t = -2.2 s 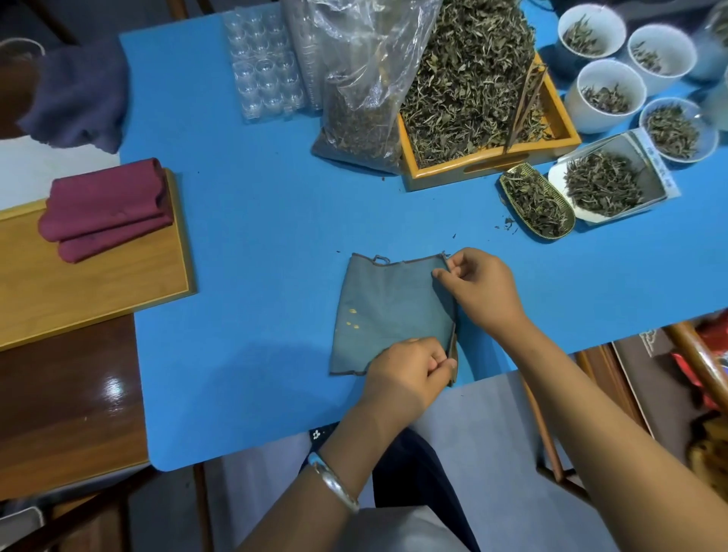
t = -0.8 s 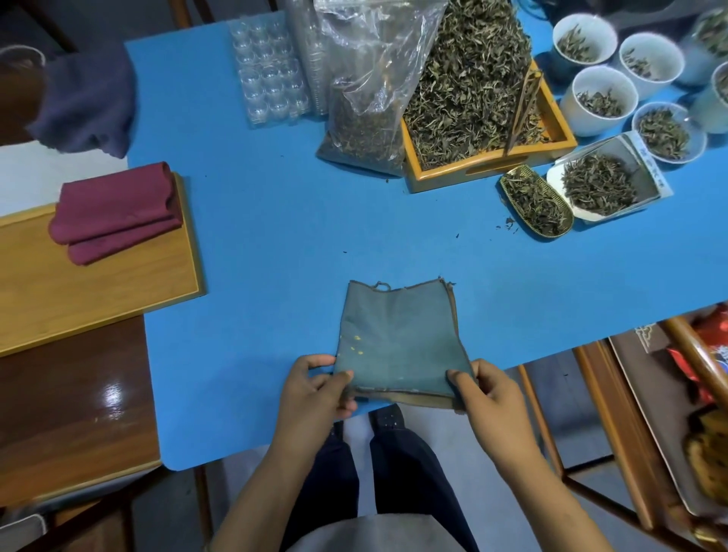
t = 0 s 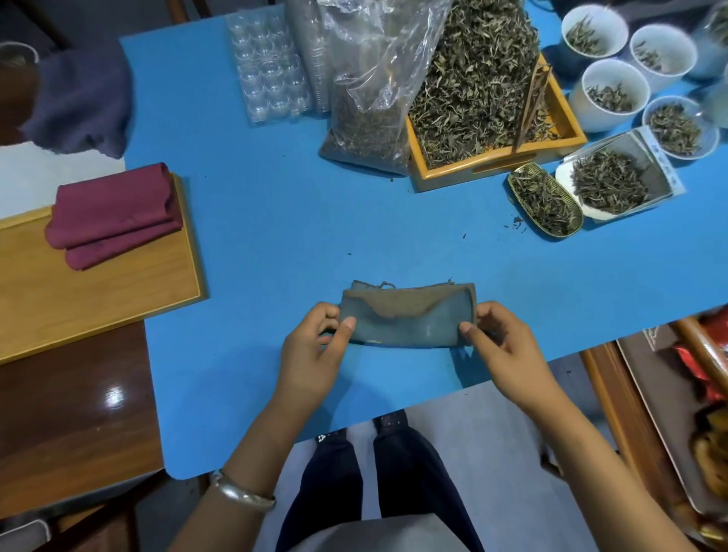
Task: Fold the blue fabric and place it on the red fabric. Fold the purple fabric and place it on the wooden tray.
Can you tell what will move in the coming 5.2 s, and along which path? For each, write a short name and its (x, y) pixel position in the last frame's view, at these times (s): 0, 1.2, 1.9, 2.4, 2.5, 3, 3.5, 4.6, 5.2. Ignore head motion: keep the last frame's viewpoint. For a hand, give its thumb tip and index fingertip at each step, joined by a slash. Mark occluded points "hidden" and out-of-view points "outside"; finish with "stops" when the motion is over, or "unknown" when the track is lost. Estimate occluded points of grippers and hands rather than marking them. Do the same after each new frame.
gray-blue patterned cloth: (407, 316) (370, 282) (66, 188) (121, 202) (116, 200) (64, 199) (114, 225) (93, 217) (93, 217)
left hand: (352, 320)/(345, 331) (325, 262)/(330, 258) outside (65, 200)/(69, 208) (68, 199)/(68, 202) outside (79, 228)/(64, 231) (21, 89)/(7, 82) (46, 115)/(36, 113)
right hand: (462, 324)/(464, 330) (419, 275)/(395, 288) (116, 166)/(120, 176) (166, 197)/(179, 199) (161, 195)/(163, 193) (121, 166)/(134, 173) (152, 197)/(177, 198) (67, 117)/(80, 82) (96, 106)/(103, 108)

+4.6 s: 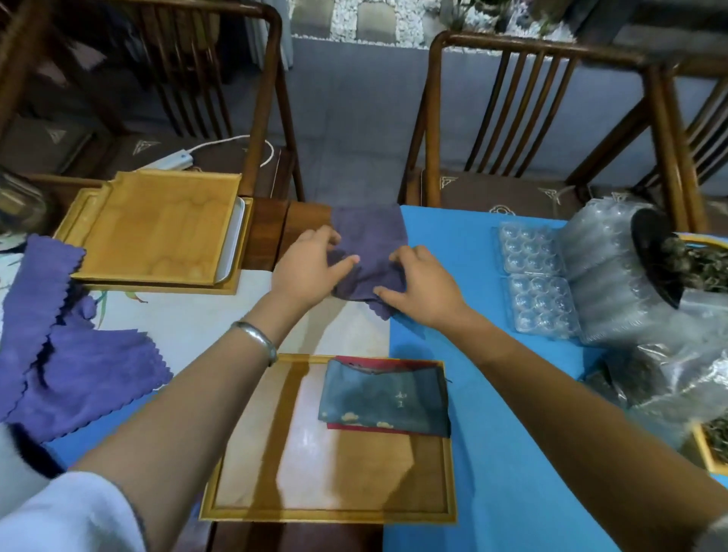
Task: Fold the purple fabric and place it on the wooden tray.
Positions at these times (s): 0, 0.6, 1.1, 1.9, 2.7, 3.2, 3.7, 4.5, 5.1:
dusky purple cloth with flower embroidery: (369, 253) (370, 260) (455, 296) (679, 521) (544, 550) outside outside outside outside
left hand: (356, 257)/(339, 242) (356, 276)/(349, 272) (436, 266)/(428, 263) outside outside outside outside outside outside
right hand: (378, 288)/(395, 259) (394, 279)/(395, 279) (510, 299)/(502, 290) outside outside outside outside outside outside

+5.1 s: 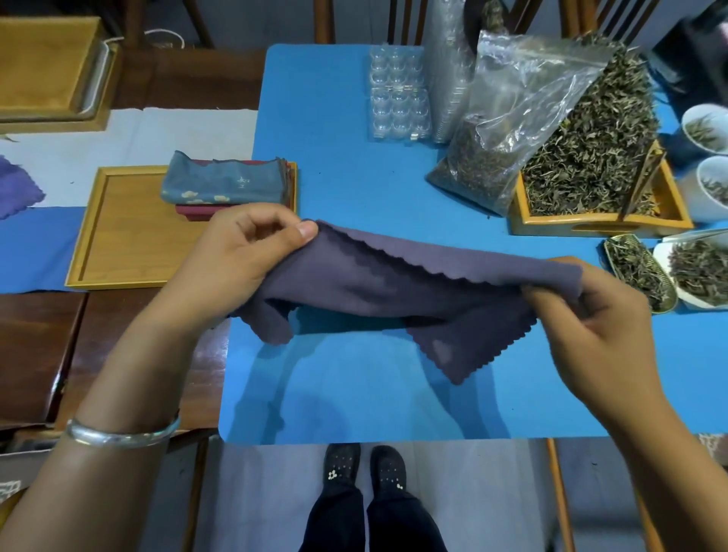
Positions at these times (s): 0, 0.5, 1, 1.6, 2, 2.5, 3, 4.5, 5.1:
dusky purple cloth with flower embroidery: (409, 290) (436, 223) (431, 187) (410, 313) (401, 343) (402, 329) (397, 328) (396, 329) (385, 332)
left hand: (324, 233)/(315, 246) (317, 229)/(326, 245) (294, 119)/(290, 123) (326, 337)/(317, 332) (322, 345)/(321, 345) (312, 284)/(307, 283) (309, 337)/(305, 336) (282, 312)/(273, 314) (295, 347)/(258, 324)
right hand: (525, 281)/(520, 295) (604, 184)/(573, 180) (634, 109)/(616, 120) (563, 335)/(548, 333) (534, 335)/(522, 346) (514, 284)/(513, 292) (500, 347)/(504, 341) (511, 306)/(519, 308) (471, 333)/(470, 326)

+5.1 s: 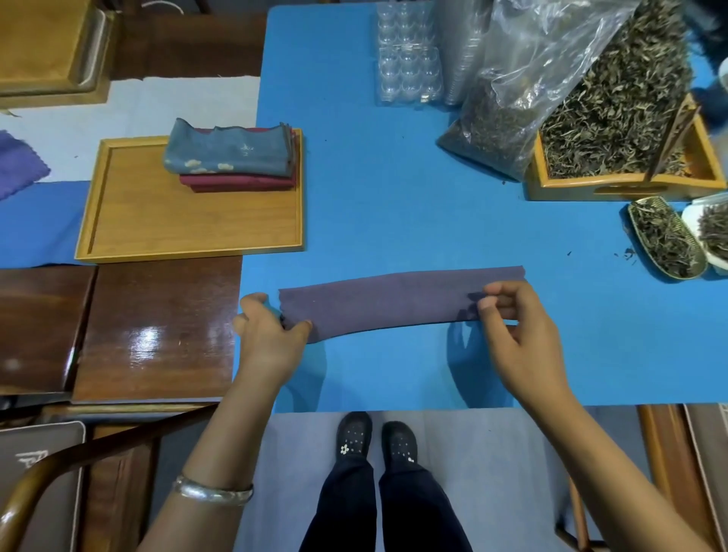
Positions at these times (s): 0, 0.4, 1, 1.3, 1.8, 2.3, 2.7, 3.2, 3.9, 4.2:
dusky purple cloth with flower embroidery: (396, 300) (406, 302) (467, 288) (479, 292) (481, 294) (445, 291) (265, 214) (90, 139) (116, 149) (124, 152)
left hand: (305, 317)/(267, 295) (325, 327)/(313, 342) (420, 266)/(437, 290) (419, 282)/(387, 278) (443, 292)/(449, 286) (386, 285)/(410, 258) (206, 227)/(199, 208) (49, 145)/(37, 139) (87, 152)/(81, 139) (97, 154)/(85, 140)
right hand: (485, 299)/(484, 292) (394, 322)/(398, 288) (463, 291)/(457, 301) (519, 286)/(522, 305) (513, 284)/(526, 307) (484, 303)/(458, 290) (320, 209)/(319, 203) (144, 138)/(159, 136) (153, 131)/(168, 119) (166, 140)/(180, 123)

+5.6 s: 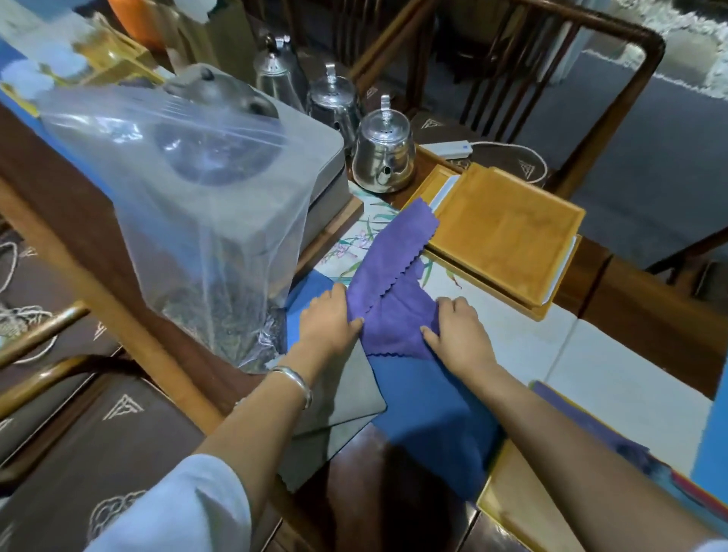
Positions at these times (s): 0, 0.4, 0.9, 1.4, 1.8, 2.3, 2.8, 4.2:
bright violet cloth with scalloped edges: (394, 290) (418, 286) (690, 375) outside outside outside outside outside
left hand: (360, 317)/(341, 304) (379, 274)/(377, 282) (628, 308)/(633, 289) outside outside outside outside outside
right hand: (425, 324)/(439, 307) (466, 309)/(476, 315) outside unknown

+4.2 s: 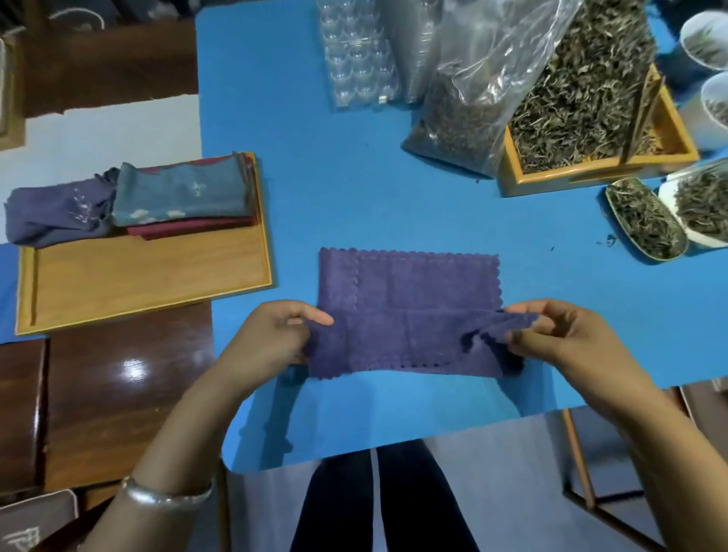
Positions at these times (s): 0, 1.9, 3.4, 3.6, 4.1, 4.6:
bright violet cloth with scalloped edges: (412, 313) (410, 323) (397, 344) (394, 347) (394, 348) (388, 337)
left hand: (294, 331)/(331, 325) (386, 362)/(400, 322) (359, 414)/(330, 363) (328, 384)/(311, 349) (329, 411)/(318, 374) (270, 341)/(259, 332)
right hand: (509, 343)/(502, 321) (521, 390)/(485, 404) (475, 299)/(486, 311) (478, 299)/(489, 313) (477, 297)/(485, 312) (486, 260)/(485, 270)

